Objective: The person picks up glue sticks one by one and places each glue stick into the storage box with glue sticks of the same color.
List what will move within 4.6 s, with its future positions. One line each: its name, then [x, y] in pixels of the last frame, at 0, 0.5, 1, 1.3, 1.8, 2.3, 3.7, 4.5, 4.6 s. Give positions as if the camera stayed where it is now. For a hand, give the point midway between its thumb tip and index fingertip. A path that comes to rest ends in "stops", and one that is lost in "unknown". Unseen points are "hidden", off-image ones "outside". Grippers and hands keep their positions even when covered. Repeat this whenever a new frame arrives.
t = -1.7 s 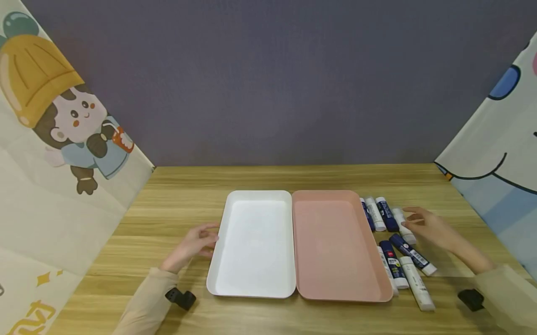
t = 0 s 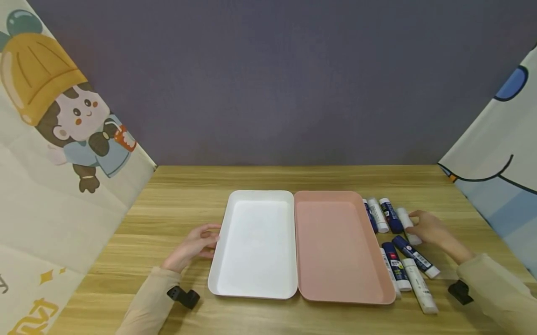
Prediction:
white glue stick: [409, 226] [409, 223] [406, 219] [402, 215] [392, 208] [368, 198] [295, 195] [271, 199] [270, 200]
right hand: [415, 225] [416, 222] [412, 217] [408, 214] [396, 206] [372, 197] [299, 194] [273, 199] [271, 201]

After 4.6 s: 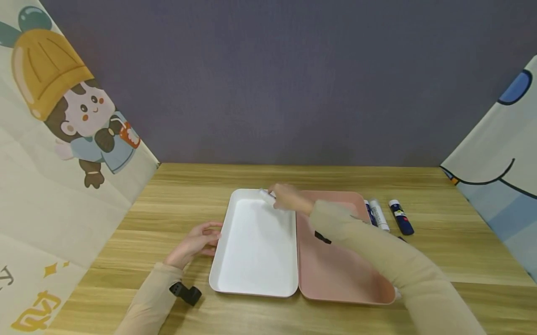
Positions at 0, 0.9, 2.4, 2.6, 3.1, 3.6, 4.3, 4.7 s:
white glue stick: [272, 199] [267, 210] [272, 205] stops
left hand: [223, 232] [221, 232] [228, 228] [230, 228] [227, 229] [226, 229] [234, 223] [234, 223]
right hand: [273, 200] [269, 210] [276, 203] [278, 204] [288, 206] [304, 205] [346, 185] [365, 182]

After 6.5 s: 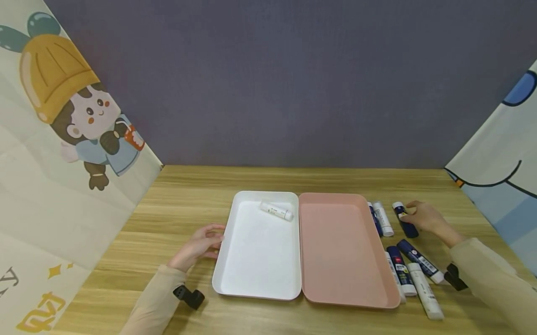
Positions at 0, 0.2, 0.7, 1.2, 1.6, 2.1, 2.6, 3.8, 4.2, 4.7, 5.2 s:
navy glue stick with colorful label: [405, 220] [405, 220] [405, 220] [405, 219] [406, 214] [398, 215] [387, 208] [353, 202] [344, 204] [333, 205] [326, 204]
right hand: [411, 214] [411, 215] [411, 216] [411, 216] [411, 212] [403, 211] [392, 204] [356, 197] [347, 199] [335, 200] [327, 200]

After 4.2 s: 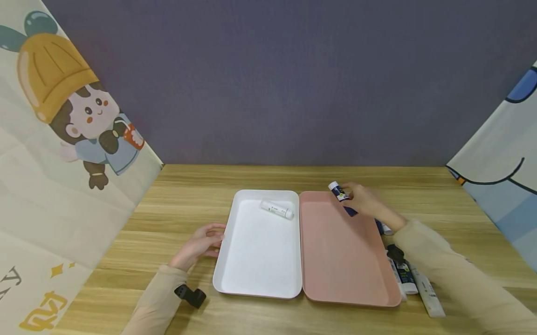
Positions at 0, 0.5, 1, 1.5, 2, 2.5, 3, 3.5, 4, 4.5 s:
navy glue stick with colorful label: [343, 199] [333, 200] [326, 200] [319, 211] [319, 214] [317, 216] [316, 221] [311, 229] stops
left hand: [226, 233] [226, 233] [229, 231] [225, 234] [225, 235] [225, 235] [222, 238] [217, 241] [217, 238] [220, 238]
right hand: [346, 195] [335, 196] [327, 196] [315, 206] [314, 209] [314, 212] [314, 218] [312, 229] [317, 221] [323, 217]

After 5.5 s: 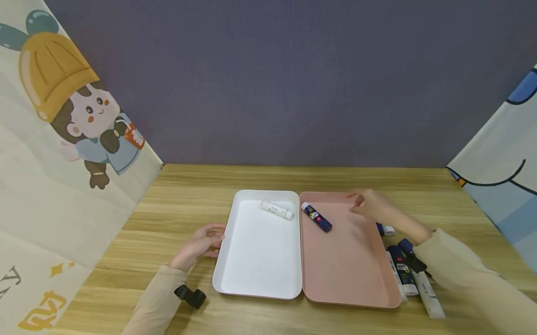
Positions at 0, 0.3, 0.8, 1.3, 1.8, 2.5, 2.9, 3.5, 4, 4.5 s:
navy glue stick with white lettering: [407, 247] [407, 247] [407, 247] [407, 247] [407, 247] [407, 247] [423, 259] [423, 259] [422, 255] [418, 247]
right hand: [352, 204] [362, 205] [383, 211] [400, 223] [412, 234] [416, 246] [416, 248] [416, 248] [417, 243] [414, 235]

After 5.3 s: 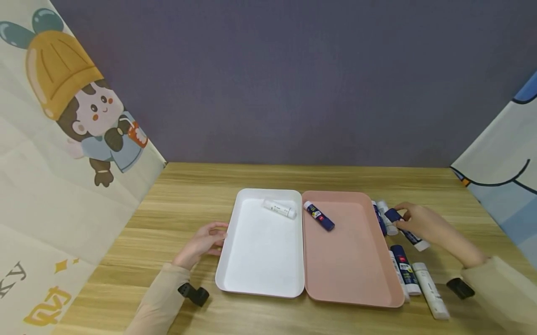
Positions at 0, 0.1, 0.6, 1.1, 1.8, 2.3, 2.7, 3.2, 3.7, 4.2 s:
navy glue stick with white lettering: [407, 230] [403, 228] [390, 221] [374, 215] [358, 213] [346, 220] [342, 220] stops
right hand: [399, 218] [396, 217] [381, 209] [366, 204] [351, 203] [340, 211] [339, 216] [339, 212] stops

